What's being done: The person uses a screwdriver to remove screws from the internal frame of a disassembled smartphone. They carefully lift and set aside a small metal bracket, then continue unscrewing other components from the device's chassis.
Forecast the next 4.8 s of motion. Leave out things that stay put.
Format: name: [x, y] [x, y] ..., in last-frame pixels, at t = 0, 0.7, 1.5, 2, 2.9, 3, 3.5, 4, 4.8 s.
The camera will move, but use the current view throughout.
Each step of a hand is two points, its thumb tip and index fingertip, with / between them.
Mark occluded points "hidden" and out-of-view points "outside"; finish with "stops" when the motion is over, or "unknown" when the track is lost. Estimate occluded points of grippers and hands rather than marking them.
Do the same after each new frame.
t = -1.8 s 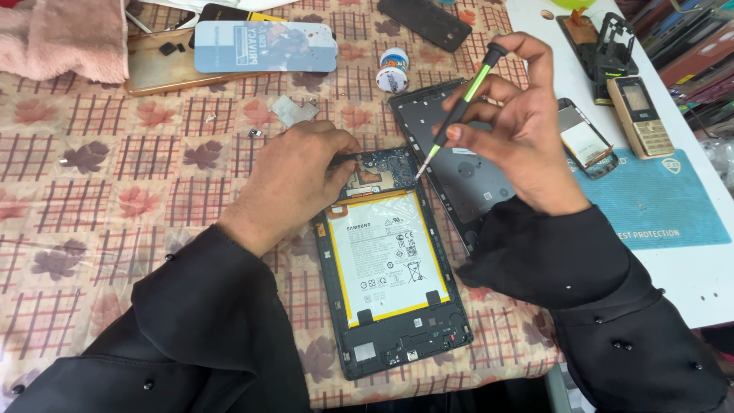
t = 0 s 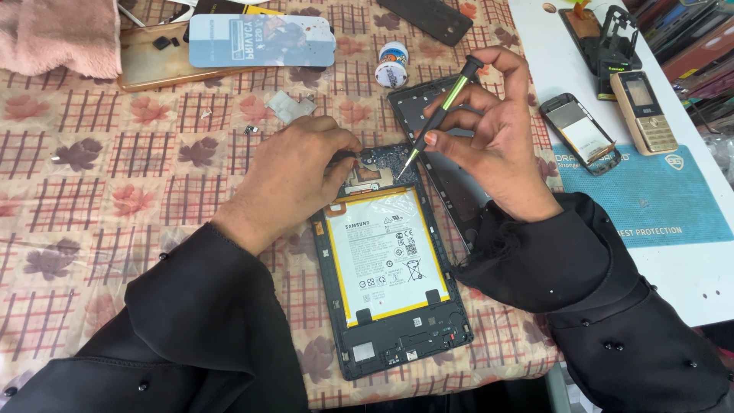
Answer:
black and green precision screwdriver: [439, 116] [440, 117] [440, 118] [437, 120] [432, 122] [432, 122] [422, 130] [423, 137] [417, 132]
right hand: [429, 138]/[474, 64] [426, 140]/[473, 66] [427, 142]/[474, 68] [422, 147]/[472, 73] [418, 151]/[465, 77] [416, 151]/[463, 77] [411, 155]/[449, 84] [405, 154]/[449, 91] [405, 152]/[450, 99]

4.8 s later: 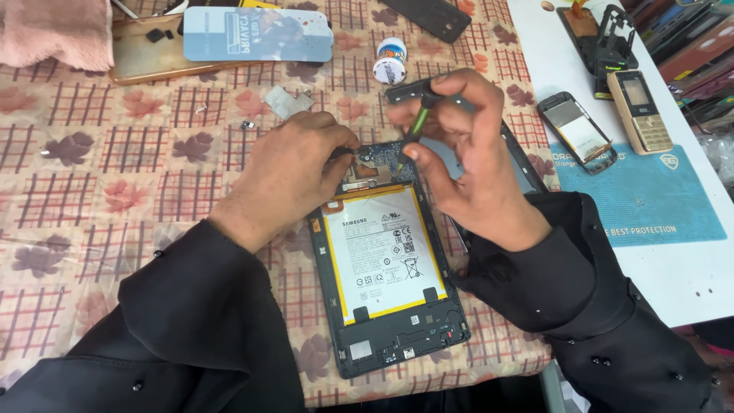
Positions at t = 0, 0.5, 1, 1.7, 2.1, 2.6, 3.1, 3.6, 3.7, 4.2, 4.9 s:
black and green precision screwdriver: [417, 128] [426, 142] [416, 132] [416, 128] [412, 137] [402, 145] [420, 132] [496, 132] [496, 134] [486, 140] [442, 108]
left hand: [348, 160]/[349, 151] [351, 159]/[355, 150] [351, 160]/[354, 149] [328, 166]/[334, 152] [335, 169]/[342, 156] [336, 169]/[345, 155] [330, 172]/[343, 150] [328, 170]/[343, 146] [328, 170]/[342, 145] [330, 169]/[343, 147] [314, 152]/[326, 134]
right hand: [405, 148]/[451, 95] [404, 155]/[455, 108] [409, 153]/[442, 101] [409, 156]/[441, 88] [405, 152]/[439, 98] [412, 157]/[422, 111] [407, 153]/[444, 90] [509, 150]/[510, 69] [512, 154]/[506, 74] [501, 158]/[494, 82] [435, 121]/[499, 75]

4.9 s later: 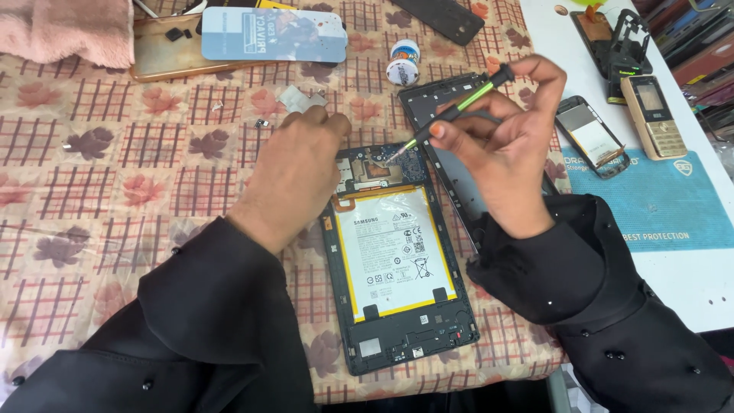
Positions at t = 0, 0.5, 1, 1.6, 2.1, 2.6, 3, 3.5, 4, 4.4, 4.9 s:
black and green precision screwdriver: [451, 112] [428, 121] [413, 124] [411, 127] [387, 120] [378, 112] [367, 108] [373, 111] [362, 133] [357, 117] [364, 115]
right hand: [443, 125]/[507, 80] [428, 128]/[489, 106] [408, 139]/[467, 109] [409, 139]/[465, 108] [391, 127]/[432, 86] [362, 110]/[401, 61] [365, 119]/[395, 65] [363, 127]/[397, 73] [349, 142]/[378, 84] [361, 133]/[383, 72] [362, 134]/[392, 72]

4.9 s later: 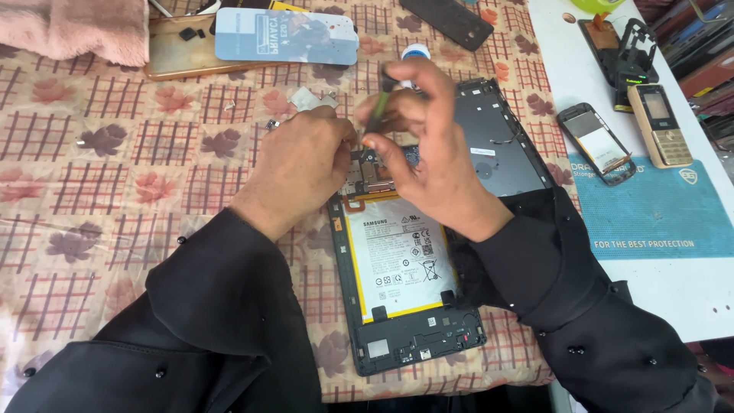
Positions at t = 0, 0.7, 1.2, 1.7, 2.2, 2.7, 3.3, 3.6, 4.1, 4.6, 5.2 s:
black and green precision screwdriver: [375, 117] [505, 110] [519, 107] [516, 108] [421, 117] [392, 123] [396, 124] [395, 124] [390, 128] [350, 141] [360, 138]
left hand: [341, 148]/[346, 146] [345, 149]/[341, 154] [339, 154]/[338, 157] [338, 160]/[337, 156] [331, 173]/[337, 157] [326, 175]/[335, 155] [330, 175]/[335, 153] [330, 175]/[336, 153] [330, 174]/[336, 155] [324, 170]/[320, 150] [323, 175]/[333, 154]
right hand: [372, 136]/[406, 74] [491, 132]/[537, 44] [511, 129]/[555, 57] [506, 131]/[550, 61] [412, 138]/[463, 63] [381, 142]/[430, 80] [384, 142]/[434, 80] [386, 142]/[435, 81] [382, 150]/[431, 87] [357, 162]/[367, 109] [353, 151]/[388, 108]

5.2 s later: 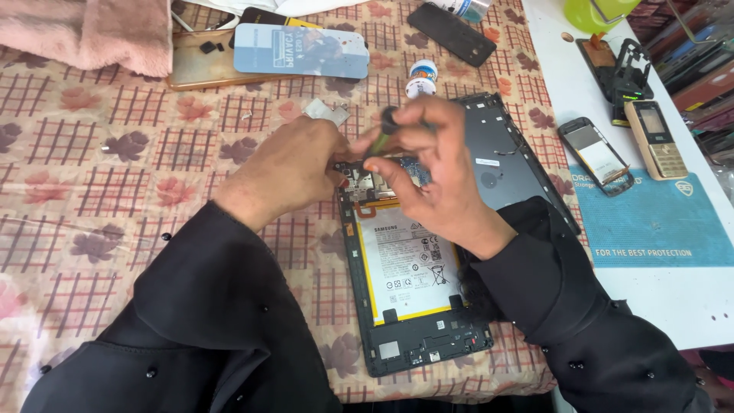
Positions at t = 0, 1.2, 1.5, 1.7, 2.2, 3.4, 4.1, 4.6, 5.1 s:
black and green precision screwdriver: [376, 145] [379, 151] [372, 147] [379, 148] [561, 121] [495, 128] [399, 139] stops
left hand: [336, 180]/[345, 160] [337, 179]/[347, 157] [336, 178]/[337, 158] [336, 179]/[346, 158] [346, 195]/[351, 163] [334, 206]/[356, 161] [335, 213]/[356, 167] stops
right hand: [367, 157]/[405, 115] [366, 170]/[402, 114] [368, 175]/[397, 117] [368, 165]/[406, 96] [547, 142]/[611, 76] [480, 152]/[538, 76] [381, 165]/[434, 89] stops

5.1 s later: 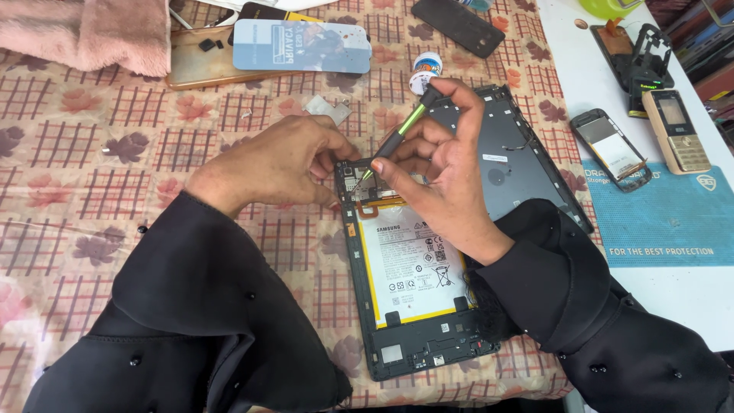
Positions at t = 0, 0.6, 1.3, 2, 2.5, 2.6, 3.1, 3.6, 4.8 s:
black and green precision screwdriver: [395, 140] [391, 145] [374, 151] [356, 166] [364, 165] [364, 169] [357, 165] [358, 167] [560, 119]
left hand: [334, 213]/[353, 166] [336, 216]/[354, 168] [331, 213]/[349, 167] [328, 211]/[330, 169] [336, 213]/[340, 166] [336, 212]/[337, 164] [331, 210]/[336, 170] [331, 213]/[337, 171] [354, 201]/[358, 162]
right hand: [378, 165]/[432, 85] [378, 171]/[433, 99] [369, 179]/[406, 104] [357, 184]/[373, 138] [359, 186]/[385, 131] [359, 188]/[390, 130] [353, 190]/[374, 129] [353, 197]/[366, 144] [548, 143]/[603, 68]

